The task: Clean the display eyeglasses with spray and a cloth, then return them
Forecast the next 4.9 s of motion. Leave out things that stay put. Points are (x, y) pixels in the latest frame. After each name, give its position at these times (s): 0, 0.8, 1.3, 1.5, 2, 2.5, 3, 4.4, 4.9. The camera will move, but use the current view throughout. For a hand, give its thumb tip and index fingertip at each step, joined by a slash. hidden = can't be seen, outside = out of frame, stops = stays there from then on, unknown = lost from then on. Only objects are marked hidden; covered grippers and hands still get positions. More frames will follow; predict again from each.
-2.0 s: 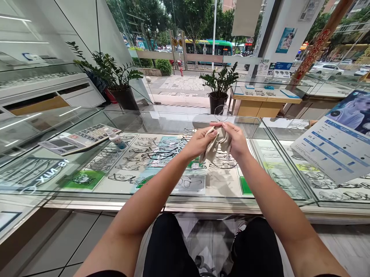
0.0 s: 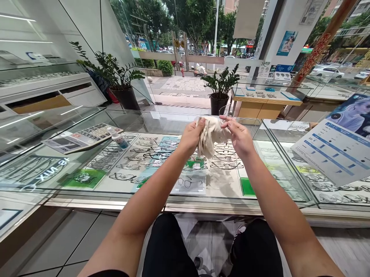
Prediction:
thin metal-frame eyeglasses: (220, 125) (213, 127) stops
left hand: (208, 117)/(209, 127) (212, 122)/(208, 126) (219, 132)/(214, 127) (217, 125)/(213, 128) (212, 120)/(209, 131) (220, 130)/(213, 128) (222, 131)/(213, 130) (219, 127)/(213, 130) (198, 110)/(199, 124)
right hand: (227, 121)/(221, 129) (216, 130)/(213, 139) (217, 130)/(216, 139) (215, 132)/(215, 142) (211, 135)/(211, 146) (215, 131)/(215, 141) (212, 135)/(214, 145) (213, 135)/(216, 144) (219, 128)/(220, 139)

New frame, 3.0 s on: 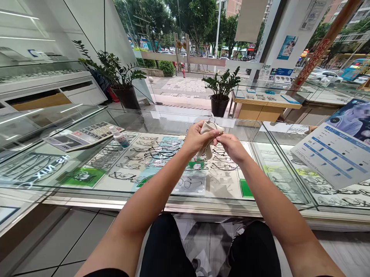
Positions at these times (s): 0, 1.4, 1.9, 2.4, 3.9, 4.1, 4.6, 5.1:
beige cleaning cloth: (209, 136) (209, 135) (205, 133) (195, 132) (192, 129) stops
thin metal-frame eyeglasses: (213, 127) (214, 128) (214, 129) (227, 131) (215, 122) (215, 121) (220, 117) (219, 118)
left hand: (223, 132)/(215, 131) (221, 128)/(214, 131) (201, 111)/(201, 124) (207, 118)/(195, 134) (212, 125)/(196, 111) (213, 125)/(198, 111) (211, 124)/(201, 112) (211, 123)/(201, 114)
right hand: (213, 136)/(215, 145) (214, 135)/(217, 145) (221, 129)/(221, 140) (232, 123)/(231, 134) (223, 128)/(231, 116) (224, 128)/(233, 115) (230, 123)/(239, 112) (229, 123)/(236, 112)

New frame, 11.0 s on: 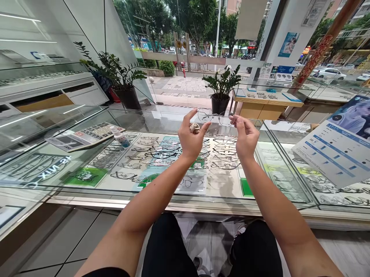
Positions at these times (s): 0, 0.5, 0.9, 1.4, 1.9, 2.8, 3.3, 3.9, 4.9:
beige cleaning cloth: (195, 128) (196, 129) (196, 128) (195, 126) (194, 125) (195, 127) (201, 129) (204, 131) (196, 126)
thin metal-frame eyeglasses: (215, 118) (215, 119) (215, 119) (216, 119) (217, 119) (214, 119) (217, 123) (218, 126) (213, 124)
left hand: (211, 123)/(198, 111) (213, 124)/(199, 111) (214, 125)/(200, 111) (213, 123)/(199, 110) (212, 124)/(199, 113) (214, 125)/(199, 112) (219, 130)/(208, 115) (218, 132)/(212, 115) (215, 121)/(209, 125)
right hand: (239, 118)/(232, 117) (239, 117)/(232, 117) (238, 117)/(233, 117) (236, 118)/(232, 119) (237, 117)/(233, 120) (246, 112)/(223, 122) (227, 122)/(226, 123) (222, 128)/(225, 131) (222, 132)/(218, 126)

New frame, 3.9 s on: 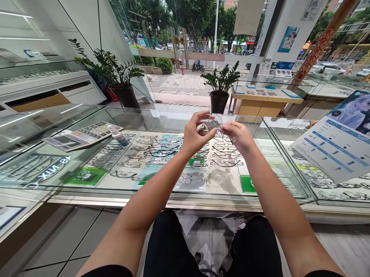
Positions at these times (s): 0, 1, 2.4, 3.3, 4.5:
beige cleaning cloth: (202, 129) (196, 123) hidden hidden (145, 132)
thin metal-frame eyeglasses: (216, 124) (212, 121) (225, 152) stops
left hand: (216, 130)/(210, 113) (213, 119)/(208, 123) (166, 138)/(169, 137) (155, 128)/(154, 121) (201, 206)/(200, 207)
right hand: (220, 126)/(223, 128) (221, 129)/(217, 123) (223, 128)/(227, 140) (222, 129)/(228, 141) (271, 186)/(272, 196)

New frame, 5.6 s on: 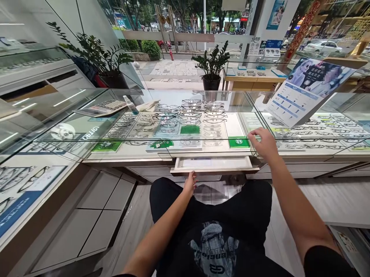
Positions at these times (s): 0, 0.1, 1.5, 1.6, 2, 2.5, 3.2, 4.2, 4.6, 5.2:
thin metal-frame eyeglasses: (213, 117) (213, 117) (216, 117) (216, 117) (225, 144) (237, 147) (240, 139) (238, 134) stops
left hand: (194, 170)/(195, 175) (194, 173)/(195, 178) (214, 120)/(213, 122) (214, 120)/(212, 122) (227, 141)/(225, 145) (232, 146)/(230, 149) (239, 139)/(238, 142) (240, 131)/(234, 136) (239, 130)/(235, 135) (235, 132)/(236, 134)
right hand: (250, 135)/(250, 138) (250, 129)/(250, 131) (269, 128)/(270, 129) stops

